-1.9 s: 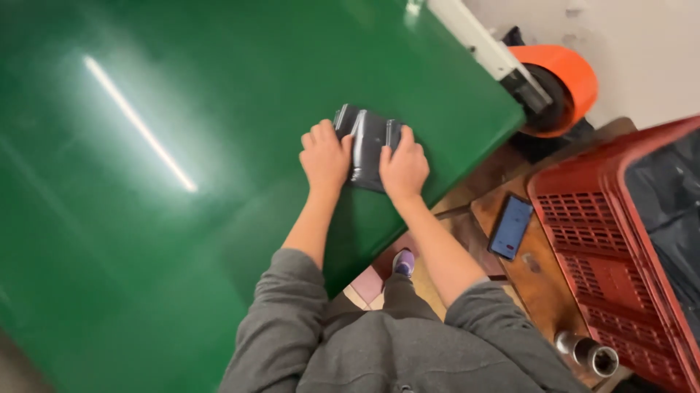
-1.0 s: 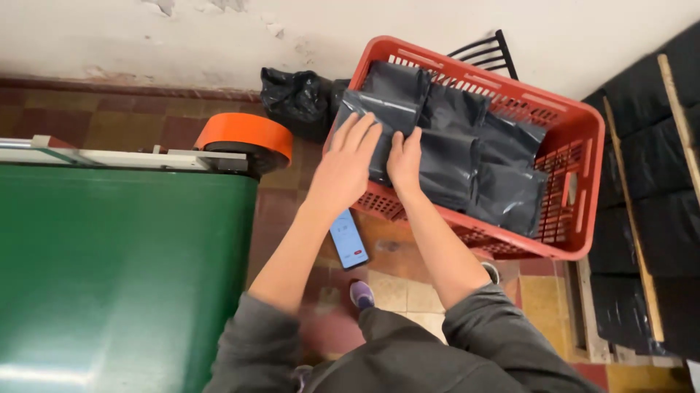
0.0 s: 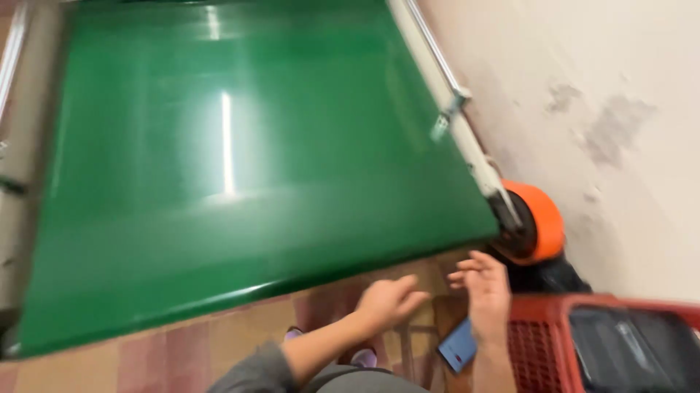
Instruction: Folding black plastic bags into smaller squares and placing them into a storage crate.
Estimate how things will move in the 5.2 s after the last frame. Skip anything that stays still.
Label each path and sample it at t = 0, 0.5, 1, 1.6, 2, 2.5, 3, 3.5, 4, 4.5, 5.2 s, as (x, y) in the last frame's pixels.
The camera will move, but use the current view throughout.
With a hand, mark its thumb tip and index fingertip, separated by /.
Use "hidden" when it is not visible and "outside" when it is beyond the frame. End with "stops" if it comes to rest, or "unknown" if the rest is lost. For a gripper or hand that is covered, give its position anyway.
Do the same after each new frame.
black plastic bag: hidden outside outside outside (296, 100) (338, 145) (341, 134) (328, 132) (340, 150) (336, 173) (359, 192)
left hand: (423, 297)/(407, 296) (216, 310)/(217, 323) (248, 297)/(236, 288) (321, 281)/(325, 247) (325, 280)/(328, 272) (278, 132)/(275, 131) (290, 133)/(277, 126) (253, 182)/(293, 177) (329, 192)/(320, 167) (308, 228)/(299, 193) (340, 182)/(328, 185)
right hand: (472, 273)/(474, 258) (313, 252)/(313, 242) (333, 250)/(337, 239) (411, 223)/(440, 222) (432, 244)/(441, 232) (376, 107)/(369, 121) (343, 131)/(343, 113) (362, 155)/(358, 149) (336, 188)/(336, 165) (349, 189)/(356, 159) (377, 201)/(367, 201)

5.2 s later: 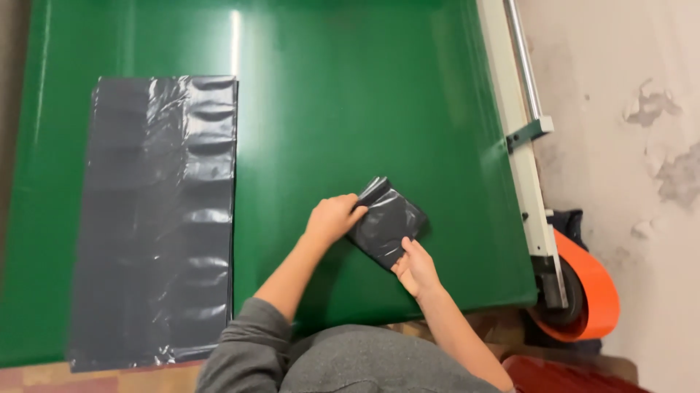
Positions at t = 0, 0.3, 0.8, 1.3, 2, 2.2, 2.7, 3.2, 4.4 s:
black plastic bag: (386, 224) (394, 214) (403, 205) stops
black plastic bag: (156, 222) (156, 222) (138, 243) (113, 257) (202, 175) (203, 173) (194, 171) (165, 211) (246, 223)
left hand: (365, 209)/(351, 208) (344, 222)/(323, 209) (193, 353)/(157, 306) (120, 356)/(118, 341) (116, 122)/(113, 118) (129, 118)/(122, 117) (128, 143)/(160, 149) (95, 215)/(90, 198) (208, 207)/(197, 199)
right hand: (405, 236)/(394, 232) (404, 242)/(410, 236) (219, 353)/(194, 324) (210, 343)/(187, 328) (235, 122)/(236, 114) (223, 115)/(223, 99) (220, 124)/(218, 109) (213, 237)/(202, 233) (261, 244)/(262, 243)

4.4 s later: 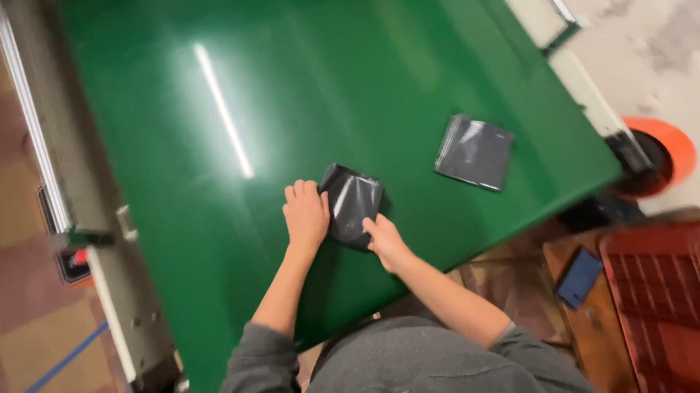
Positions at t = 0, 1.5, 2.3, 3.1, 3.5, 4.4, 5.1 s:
black plastic bag: (475, 153) (633, 228) outside hidden hidden hidden hidden
black plastic bag: (352, 205) (637, 225) outside hidden hidden hidden hidden
black plastic bag: hidden hidden hidden (272, 110) (272, 110) (338, 214) (324, 186)
left hand: (329, 195)/(318, 190) outside (608, 265)/(616, 249) (405, 308)/(387, 286) (370, 322)/(341, 288) (283, 260)/(279, 256) (248, 158)/(230, 157)
right hand: (369, 221)/(365, 222) (693, 253)/outside outside (420, 290)/(415, 251) (397, 314)/(379, 269) (404, 203)/(401, 195) (329, 133)/(325, 112)

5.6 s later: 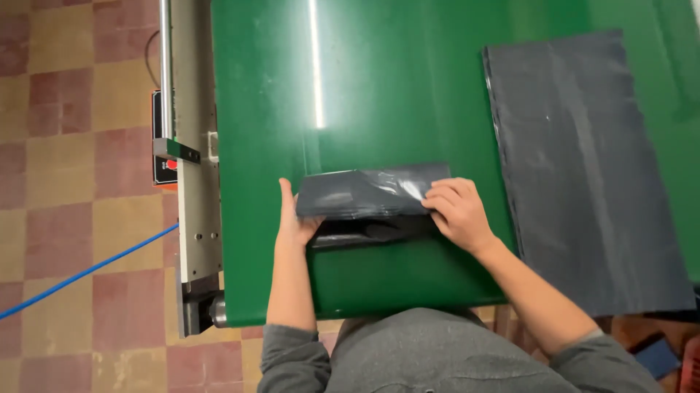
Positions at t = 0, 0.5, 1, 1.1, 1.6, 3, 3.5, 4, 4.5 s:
black plastic bag: (374, 202) (378, 215) (380, 212) (384, 225) (407, 220) stops
black plastic bag: (585, 175) (585, 175) (585, 175) (585, 175) (585, 175) (611, 156) (564, 149) (584, 147) (581, 173)
left hand: (280, 180)/(325, 180) (378, 208)/(370, 175) (340, 251)/(335, 231) (352, 258)/(346, 250) (374, 207)/(361, 213) (508, 111)/(501, 104) (475, 101)/(458, 100) (531, 127)/(518, 127) (463, 153)/(469, 156)
right hand: (433, 208)/(427, 203) (365, 214)/(365, 180) (387, 237)/(392, 200) (373, 275)/(367, 246) (427, 234)/(420, 228) (644, 97)/(647, 87) (574, 96)/(586, 70) (583, 97)/(586, 86) (629, 201)/(631, 197)

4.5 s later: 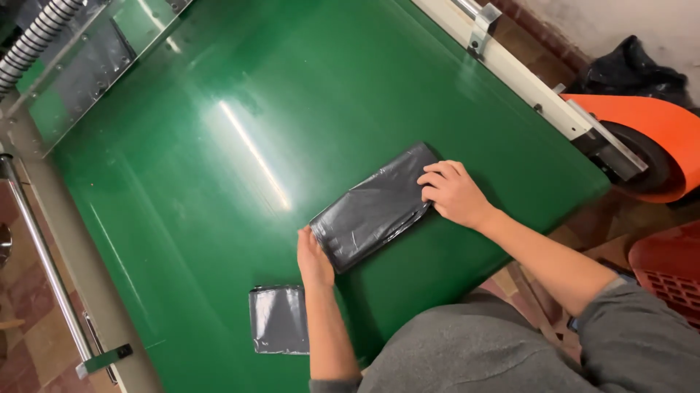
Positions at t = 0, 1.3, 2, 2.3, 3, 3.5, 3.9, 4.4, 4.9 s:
black plastic bag: (280, 319) (280, 319) (291, 315) (286, 334) outside outside outside outside hidden
black plastic bag: (374, 207) (442, 198) (296, 300) (291, 321) outside outside outside outside hidden
left hand: (297, 234)/(318, 222) (394, 206)/(387, 201) (268, 303)/(254, 306) (274, 309)/(264, 307) outside outside outside outside (435, 392)/(424, 368)
right hand: (435, 199)/(429, 199) (458, 207)/(461, 194) (312, 300)/(310, 276) (300, 327)/(285, 289) outside outside outside outside (463, 368)/(458, 335)

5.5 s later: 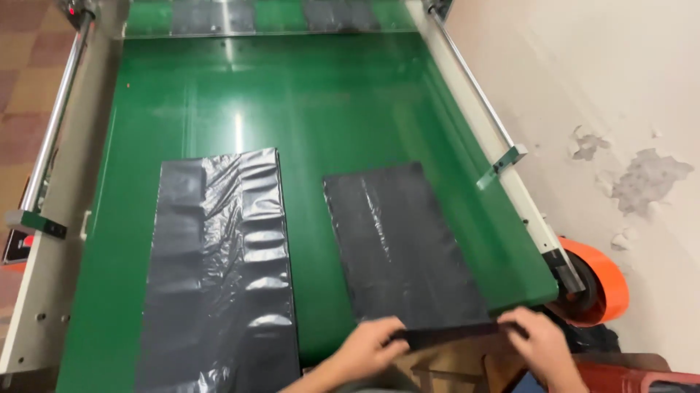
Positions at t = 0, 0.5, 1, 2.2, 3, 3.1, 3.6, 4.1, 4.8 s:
black plastic bag: (405, 251) (395, 231) (393, 223) (405, 277) (435, 250) (443, 249) stops
black plastic bag: (219, 275) (219, 275) (219, 275) (219, 275) (219, 275) (219, 275) (217, 279) (245, 260) (262, 240)
left hand: (404, 339)/(402, 332) (329, 193)/(320, 194) (381, 220)/(372, 214) (404, 279)/(398, 286) (384, 271)/(363, 262) (346, 324)/(323, 300) outside/(175, 382) (159, 271)/(159, 265) (199, 190)/(187, 186)
right hand: (507, 326)/(505, 314) (408, 177)/(410, 172) (397, 187)/(396, 178) (412, 313)/(399, 300) (422, 302)/(430, 282) (367, 345)/(364, 318) (280, 378)/(250, 373) (313, 254)/(316, 250) (286, 192)/(289, 178)

